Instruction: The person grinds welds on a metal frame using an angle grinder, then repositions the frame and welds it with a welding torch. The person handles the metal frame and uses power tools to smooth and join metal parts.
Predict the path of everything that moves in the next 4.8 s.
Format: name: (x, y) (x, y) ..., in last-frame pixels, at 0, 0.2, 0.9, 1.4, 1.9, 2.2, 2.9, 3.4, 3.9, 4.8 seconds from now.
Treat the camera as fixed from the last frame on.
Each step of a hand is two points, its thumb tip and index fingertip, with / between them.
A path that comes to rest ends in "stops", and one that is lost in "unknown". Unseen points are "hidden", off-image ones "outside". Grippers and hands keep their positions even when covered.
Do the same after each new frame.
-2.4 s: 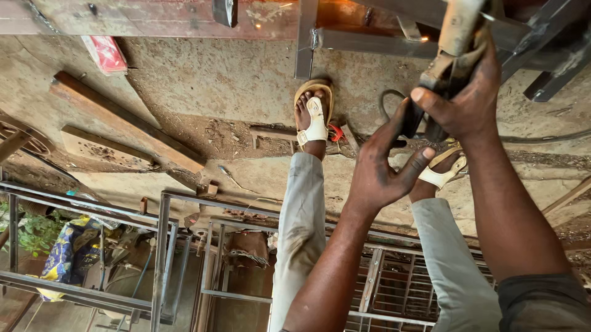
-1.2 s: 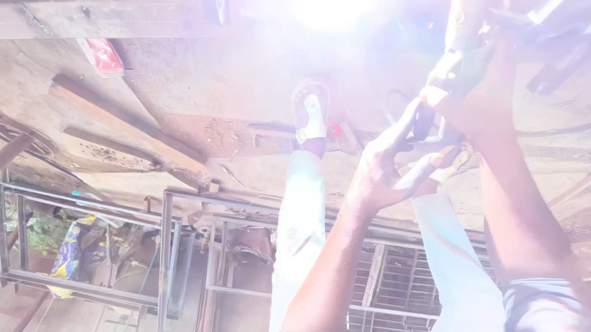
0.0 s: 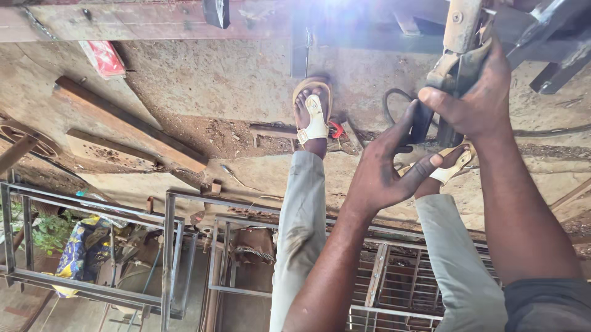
welding electrode holder: (450, 74) (452, 74) (448, 74) (447, 71) (445, 70) (436, 66) (429, 64) (428, 63) (441, 63) (438, 67)
left hand: (440, 160)/(413, 100) (440, 160)/(414, 102) (441, 158)/(411, 98) (441, 153)/(407, 99) (435, 150)/(404, 94) (433, 148)/(400, 93) (432, 147)/(395, 95) (430, 146)/(391, 93) (433, 149)/(400, 95) (435, 154)/(402, 95)
right hand: (428, 92)/(459, 39) (426, 93)/(463, 37) (423, 92)/(459, 40) (418, 91)/(451, 35) (418, 87)/(453, 23) (411, 86)/(442, 24) (405, 83)/(436, 25) (403, 84)/(436, 22) (415, 86)/(454, 24) (413, 86)/(449, 23)

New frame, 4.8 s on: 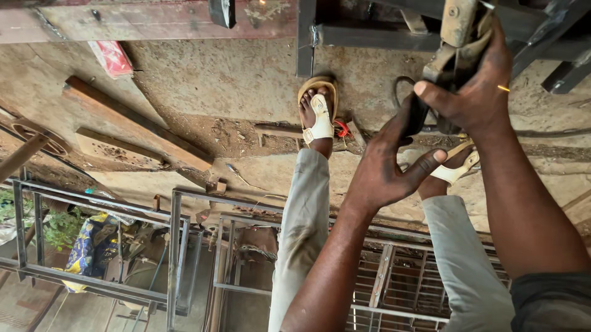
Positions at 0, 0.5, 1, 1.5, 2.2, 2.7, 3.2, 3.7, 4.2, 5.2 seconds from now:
welding electrode holder: (446, 67) (443, 65) (445, 68) (448, 69) (452, 68) (454, 71) (446, 67) (438, 57) (438, 63) (441, 67)
right hand: (421, 86)/(458, 22) (418, 86)/(457, 17) (421, 84)/(455, 32) (421, 86)/(456, 26) (426, 86)/(461, 26) (428, 89)/(462, 24) (419, 83)/(462, 25) (410, 79)/(443, 32) (411, 80)/(446, 28) (414, 85)/(450, 30)

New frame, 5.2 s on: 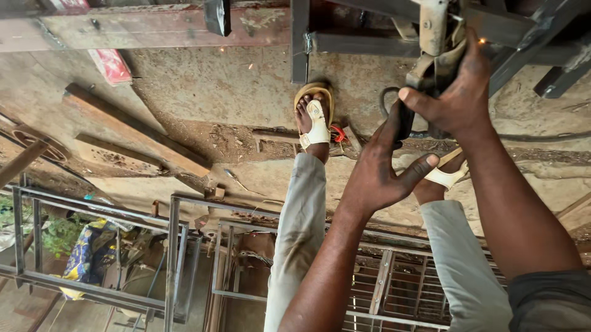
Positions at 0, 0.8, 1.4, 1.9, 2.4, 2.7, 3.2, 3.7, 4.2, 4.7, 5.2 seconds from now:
welding electrode holder: (430, 73) (425, 69) (422, 72) (422, 72) (476, 108) (517, 167) (523, 156) (529, 49) (570, 25) (559, 25) (560, 22)
left hand: (439, 158)/(396, 98) (440, 159)/(395, 95) (441, 162)/(394, 96) (438, 158)/(392, 99) (437, 169)/(426, 118) (447, 192)/(456, 167) (490, 181)/(479, 147) (555, 91)/(498, 51) outside outside outside
right hand: (405, 90)/(439, 37) (403, 89)/(438, 32) (397, 89)/(433, 42) (397, 92)/(444, 35) (438, 120)/(508, 73) (468, 179)/(536, 141) (500, 181)/(555, 143) outside (582, 170)/outside (572, 169)/outside (571, 166)/outside

